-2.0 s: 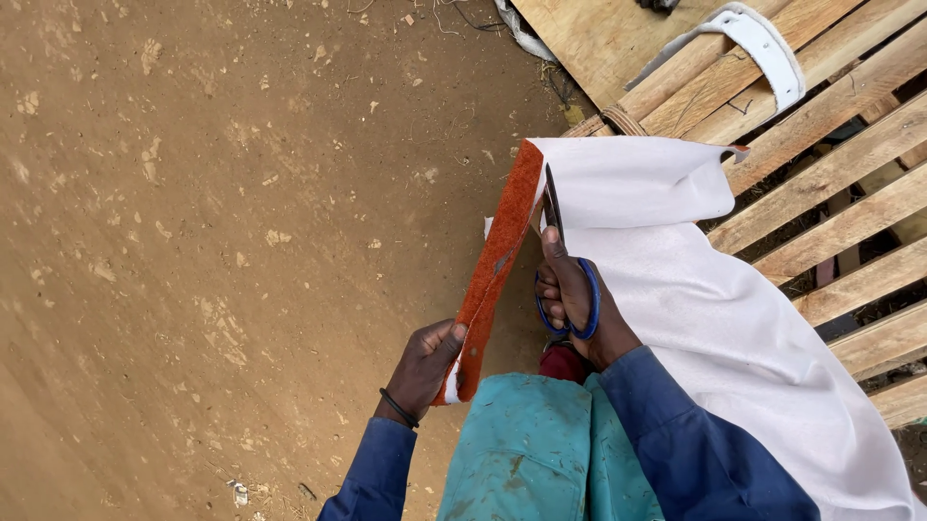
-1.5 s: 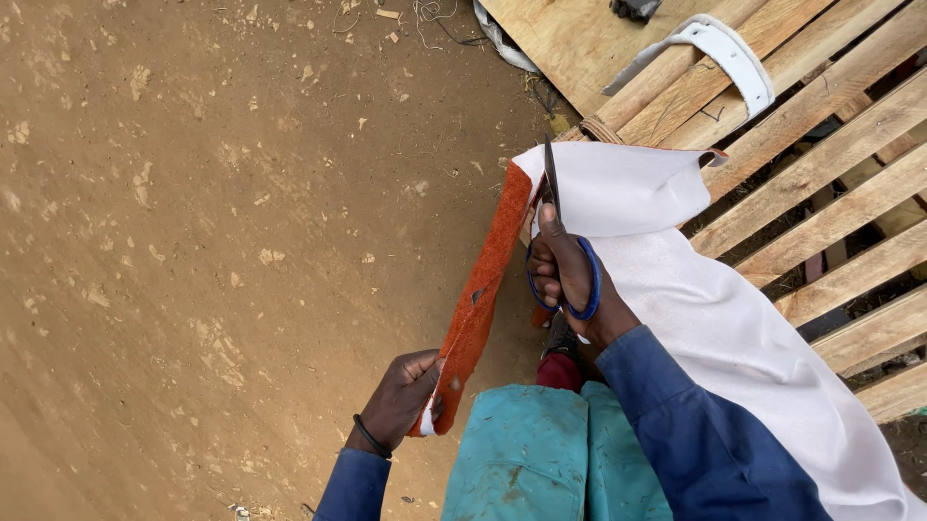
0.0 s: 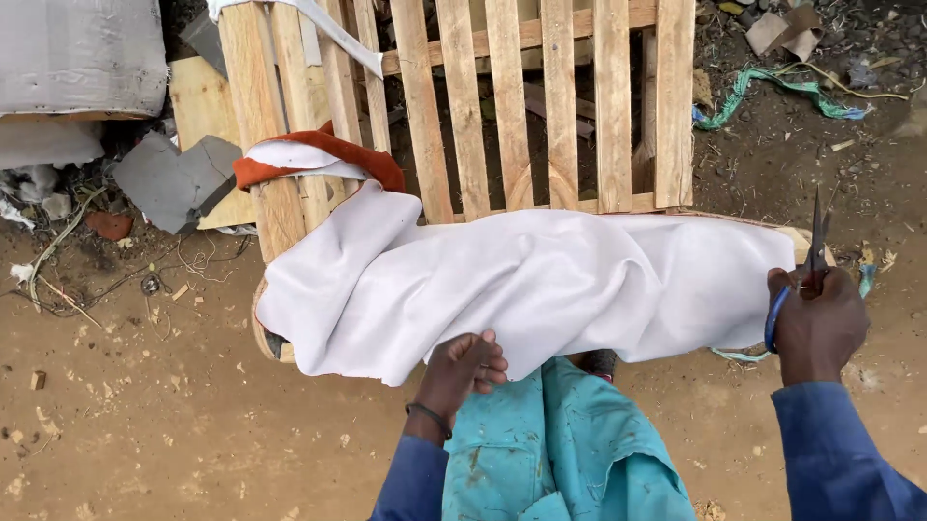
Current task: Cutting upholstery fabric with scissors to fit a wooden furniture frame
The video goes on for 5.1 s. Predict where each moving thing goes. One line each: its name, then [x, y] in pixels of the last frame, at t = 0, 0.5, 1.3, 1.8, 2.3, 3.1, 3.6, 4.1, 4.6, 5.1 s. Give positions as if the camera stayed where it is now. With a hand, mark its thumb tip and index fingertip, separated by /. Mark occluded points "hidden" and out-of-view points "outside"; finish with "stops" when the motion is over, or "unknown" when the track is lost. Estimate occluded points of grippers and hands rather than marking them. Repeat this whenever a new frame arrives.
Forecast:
blue-handled scissors: [808, 272] [837, 244] [904, 235] [831, 241] outside outside [861, 321] [762, 408] [604, 497] [593, 492]
large orange fabric with white backing: [529, 289] [563, 299] [627, 238] [638, 250] [726, 48] [692, 132] [646, 251] [643, 275] [627, 289] [617, 310]
left hand: [491, 332]/[500, 356] [507, 366]/[487, 349] [573, 268]/[518, 240] [564, 272]/[516, 277] outside [473, 268]/[450, 290] [523, 342]/[470, 322] [555, 406]/[537, 382] [554, 426]/[537, 406] [554, 419]/[571, 464]
right hand: [780, 275]/[800, 291] [799, 250]/[824, 250] [850, 235]/[877, 242] [798, 257]/[821, 257] outside [888, 248]/[926, 249] [828, 329]/[836, 326] [734, 408]/[771, 438] [584, 482]/outside [571, 480]/outside

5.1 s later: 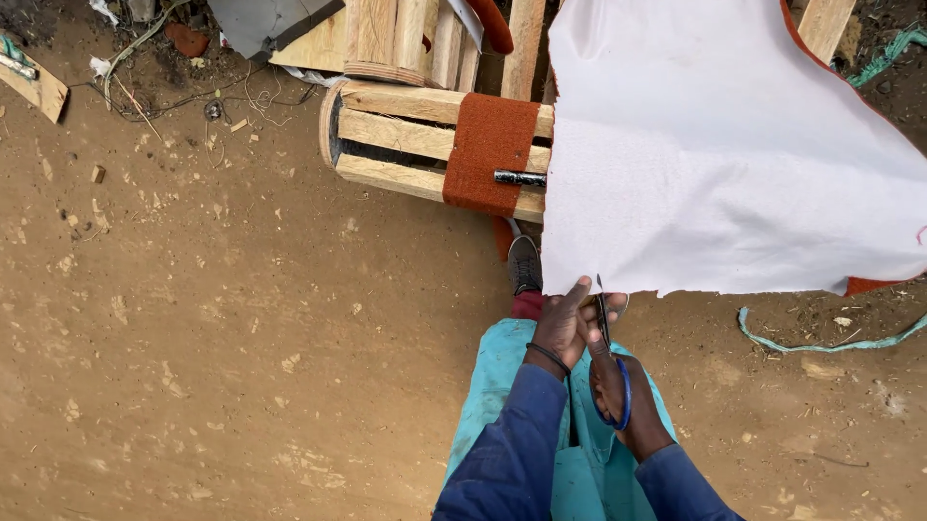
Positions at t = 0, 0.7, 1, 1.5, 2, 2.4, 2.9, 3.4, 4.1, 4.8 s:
blue-handled scissors: [607, 347] [608, 321] [615, 309] [612, 285] [610, 267] [621, 256] [630, 249] [623, 257] [625, 275] [617, 270]
large orange fabric with white backing: [702, 166] [694, 177] [703, 174] [698, 163] [695, 161] [700, 154] [694, 162] [688, 147] [692, 148] [680, 147]
left hand: [585, 285]/[588, 330] [580, 297]/[584, 301] [573, 305]/[571, 302] [572, 320]/[573, 299] [568, 329]/[571, 339] [569, 332]/[574, 339] [567, 357]/[578, 364] [527, 307]/[503, 301] [579, 193]/[552, 195] [597, 189]/[575, 197]
right hand: [589, 332]/[614, 378] [595, 311]/[601, 366] [599, 295]/[612, 353] [592, 270]/[591, 318] [596, 251]/[622, 303] [604, 240]/[629, 290] [616, 232]/[629, 283] [602, 244]/[629, 299] [606, 265]/[619, 318] [604, 259]/[615, 314]

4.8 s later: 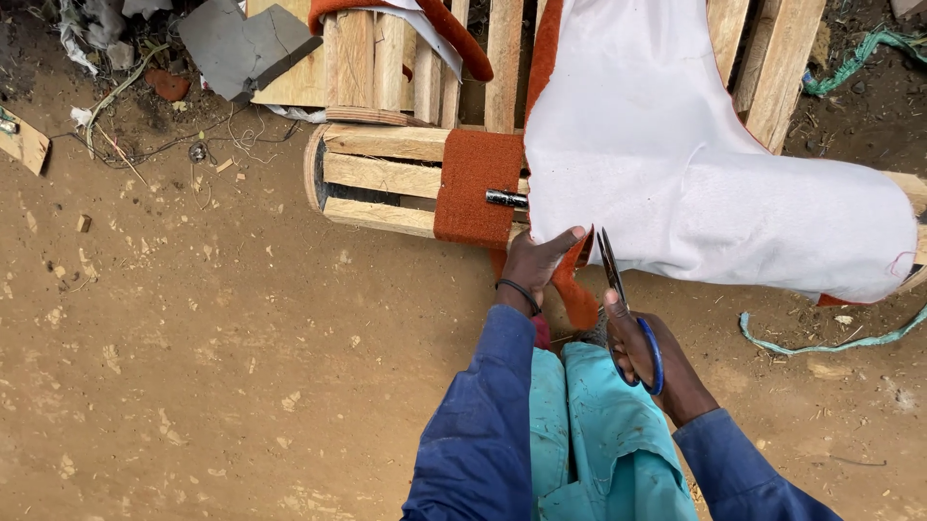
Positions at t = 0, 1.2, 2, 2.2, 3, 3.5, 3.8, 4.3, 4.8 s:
blue-handled scissors: [620, 301] [611, 343] [598, 310] [597, 310] [587, 300] [693, 269] [723, 175] [773, 272] [759, 321]
large orange fabric with white backing: [674, 174] [670, 191] [665, 192] [667, 192] [684, 186] [680, 174] [655, 176] [659, 214] [645, 243]
left hand: [593, 217]/[570, 223] [568, 339]/[573, 331] [556, 369]/[555, 357] [555, 370]/[555, 373] [531, 348]/[525, 320] [571, 185]/[536, 150] [533, 151]/[527, 153] [477, 196]/[477, 197] [542, 315]/[539, 294]
right hand: [606, 291]/[623, 346] [601, 330]/[627, 382] [581, 295]/[599, 341] [580, 294]/[605, 337] [565, 288]/[578, 341] [658, 256]/[677, 294] [695, 191]/[711, 207] [726, 272]/[750, 281] [716, 316]/[729, 339]

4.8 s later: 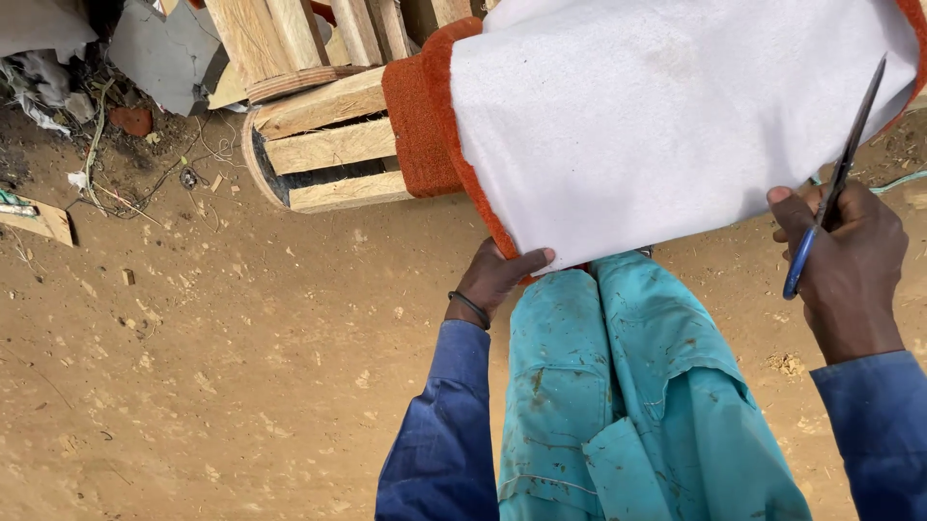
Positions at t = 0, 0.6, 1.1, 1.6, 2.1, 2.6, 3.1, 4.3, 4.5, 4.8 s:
blue-handled scissors: [837, 181] [641, 351] [610, 340] [587, 315] [579, 294] [578, 295] [583, 285] [550, 263] [552, 260] [547, 272]
large orange fabric with white backing: [652, 130] [645, 112] [647, 121] [637, 112] [623, 123] [627, 117] [629, 115] [617, 75] [624, 66] [597, 80]
left hand: [552, 254]/[548, 226] [548, 264]/[544, 277] [544, 268]/[554, 259] [543, 274]/[554, 282] [555, 277]/[555, 295] [552, 278]/[561, 299] [573, 305]/[570, 324] [508, 180]/[470, 175] [486, 157]/[471, 165] [474, 228]/[496, 215]
right hand: [774, 190]/[798, 215] [614, 348]/[662, 390] [587, 332]/[630, 374] [564, 310]/[601, 352] [579, 299]/[585, 335] [576, 310]/[583, 334] [567, 289]/[579, 319] [529, 257]/[559, 298] [529, 256]/[565, 305] [523, 263]/[563, 317]

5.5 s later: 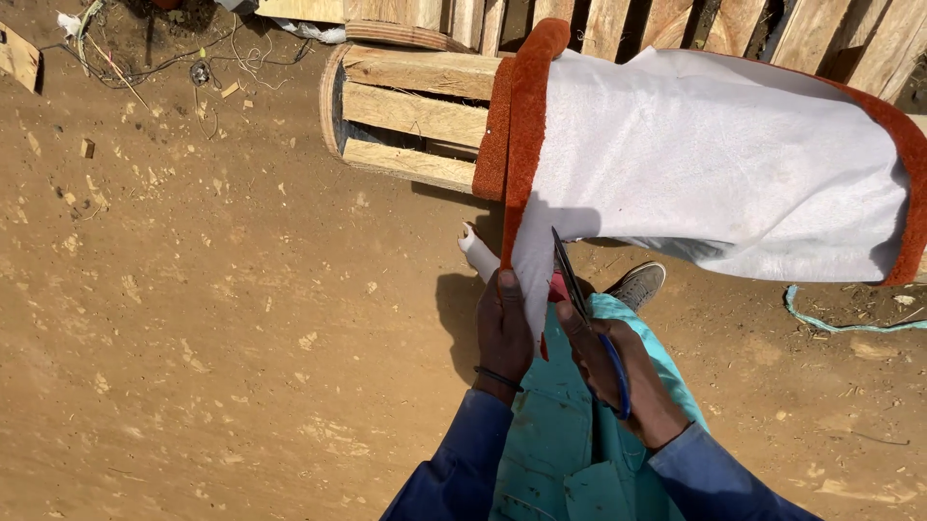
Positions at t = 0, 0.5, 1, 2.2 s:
blue-handled scissors: [584, 316] [577, 302] [576, 306] [574, 296]
large orange fabric with white backing: [702, 162] [704, 155] [705, 155] [668, 147]
left hand: [506, 276]/[534, 284] [508, 308]/[531, 312] [494, 314]/[495, 325] [512, 216]/[515, 239]
right hand: [562, 306]/[593, 358] [562, 287]/[580, 341] [553, 289]/[585, 343] [557, 291]/[593, 345]

